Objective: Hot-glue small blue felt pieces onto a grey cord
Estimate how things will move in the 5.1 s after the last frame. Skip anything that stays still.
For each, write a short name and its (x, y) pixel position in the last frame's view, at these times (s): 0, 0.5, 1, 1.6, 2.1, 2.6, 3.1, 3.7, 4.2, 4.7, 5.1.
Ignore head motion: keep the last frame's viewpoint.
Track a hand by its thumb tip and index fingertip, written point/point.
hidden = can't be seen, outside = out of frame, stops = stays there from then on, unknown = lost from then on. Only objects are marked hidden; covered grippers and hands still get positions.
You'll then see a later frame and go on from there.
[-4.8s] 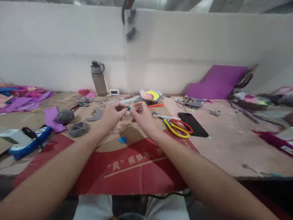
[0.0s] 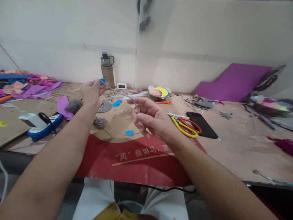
small blue felt piece: (103, 81) (103, 81) (120, 90) (124, 92) (125, 91) (127, 92) (129, 93) (128, 92) stops
grey cord: (119, 93) (109, 129) (113, 131) stops
blue hot glue gun: hidden (153, 112) (152, 111) (153, 93) (149, 96) stops
left hand: (99, 81)/(101, 81) (100, 80)/(102, 81) (119, 88)/(118, 89) (122, 90)/(122, 92) (125, 92)/(123, 90) (127, 92)/(125, 92) (128, 92)/(126, 93) (129, 92)/(126, 92) stops
right hand: (137, 114)/(129, 100) (128, 134)/(131, 139) (151, 116)/(152, 117) (148, 105)/(149, 98) (144, 106)/(144, 102) (143, 107)/(143, 103) (142, 107)/(142, 103) (143, 107)/(144, 103) stops

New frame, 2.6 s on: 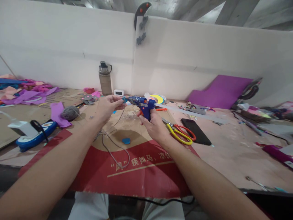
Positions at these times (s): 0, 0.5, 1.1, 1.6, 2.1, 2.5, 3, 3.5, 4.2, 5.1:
small blue felt piece: (125, 100) (126, 101) (126, 100) (126, 100) (125, 99) (125, 98) (125, 101) (133, 107) (135, 108) (135, 110)
grey cord: (109, 137) (109, 137) (109, 137) (109, 137) (109, 137) (109, 137) (109, 137) (115, 142) (117, 142) (117, 142)
blue hot glue gun: (144, 105) (144, 105) (145, 104) (145, 104) (145, 104) (146, 105) (145, 112) (142, 114) (138, 115) hidden
left hand: (124, 100)/(123, 100) (126, 100)/(124, 101) (126, 100)/(123, 100) (126, 100)/(123, 100) (125, 99)/(123, 99) (125, 99)/(122, 99) (125, 101)/(122, 102) (131, 108)/(131, 109) (135, 106)/(133, 106) (136, 109)/(133, 109)
right hand: (140, 115)/(140, 111) (139, 115)/(139, 111) (140, 115)/(141, 111) (140, 115)/(141, 111) (141, 115)/(142, 112) (141, 114)/(142, 111) (141, 117)/(146, 118) (132, 112)/(138, 108) (139, 108)/(140, 111) (139, 109)/(139, 112)

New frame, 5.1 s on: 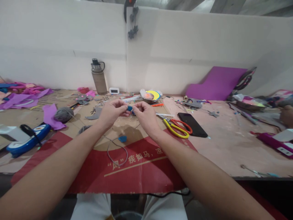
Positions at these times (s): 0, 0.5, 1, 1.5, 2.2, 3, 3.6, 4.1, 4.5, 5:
small blue felt piece: (130, 108) (131, 110) (129, 109) (132, 111) (131, 111) (134, 111) (133, 112) (132, 113) (132, 114) (121, 104)
left hand: (130, 106)/(127, 107) (132, 108)/(131, 109) (130, 107)/(128, 108) (133, 110)/(132, 109) (130, 109)/(130, 110) (134, 110)/(132, 111) (132, 109)/(131, 112) (133, 110)/(131, 113) (133, 111)/(133, 113) (123, 102)/(121, 103)
right hand: (133, 107)/(133, 109) (134, 108)/(134, 110) (133, 107)/(133, 107) (133, 108)/(133, 111) (132, 109)/(132, 111) (137, 107)/(137, 110) (136, 109)/(137, 112) (135, 111)/(136, 113) (134, 110)/(135, 114) (127, 119)/(125, 121)

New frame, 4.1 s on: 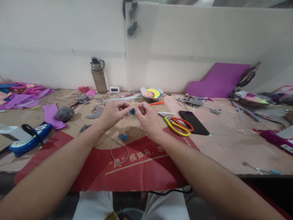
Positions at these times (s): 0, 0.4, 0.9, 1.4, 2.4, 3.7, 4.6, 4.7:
small blue felt piece: (133, 112) (132, 112) (122, 102) (119, 99) (122, 103) (120, 100) (116, 98) (116, 98)
blue hot glue gun: hidden hidden (142, 112) (142, 112) (142, 112) (143, 113) (141, 99) (140, 100)
left hand: (133, 108)/(132, 111) (133, 109)/(133, 111) (123, 100)/(122, 102) (120, 97)/(119, 97) (123, 101)/(122, 102) (120, 99)/(118, 99) (117, 98)/(114, 96) (117, 98)/(114, 96)
right hand: (135, 109)/(136, 111) (134, 108)/(136, 112) (128, 118)/(125, 120) (126, 121)/(126, 127) (123, 126)/(125, 130) (144, 119)/(146, 119) (137, 110)/(137, 105) (136, 110)/(137, 105)

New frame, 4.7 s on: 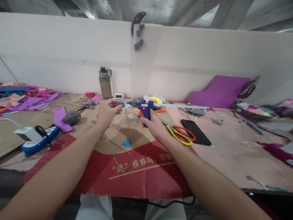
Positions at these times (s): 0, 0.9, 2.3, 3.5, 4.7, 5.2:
small blue felt piece: (122, 105) (123, 106) (125, 106) (123, 106) (134, 114) (135, 114)
blue hot glue gun: (145, 108) (143, 108) (144, 108) (147, 108) (138, 120) (138, 120)
left hand: (123, 105)/(120, 103) (125, 106)/(122, 105) (126, 106)/(123, 105) (123, 104)/(122, 105) (135, 113)/(136, 112) (137, 114)/(137, 113)
right hand: (141, 116)/(141, 112) (139, 118)/(140, 112) (140, 117)/(141, 112) (143, 117)/(144, 112) (137, 113)/(137, 113) (140, 110)/(139, 114)

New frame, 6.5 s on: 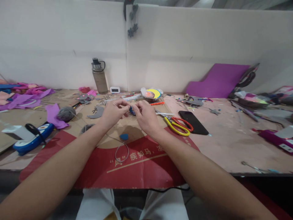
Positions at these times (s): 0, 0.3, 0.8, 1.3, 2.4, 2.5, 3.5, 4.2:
small blue felt piece: (130, 109) (129, 107) (130, 106) (131, 107) (125, 103) (123, 101) (117, 97) (118, 99)
blue hot glue gun: (133, 113) (133, 113) (133, 113) (133, 113) (133, 113) (133, 113) hidden (141, 101)
left hand: (131, 106)/(131, 108) (128, 104)/(128, 105) (131, 104)/(129, 104) (131, 104)/(128, 105) (125, 101)/(124, 102) (123, 99)/(121, 100) (115, 95)/(114, 97) (117, 97)/(116, 100)
right hand: (133, 105)/(135, 111) (132, 106)/(134, 112) (133, 106)/(135, 112) (134, 105)/(134, 110) (129, 114)/(130, 119) (126, 118)/(127, 122) unknown

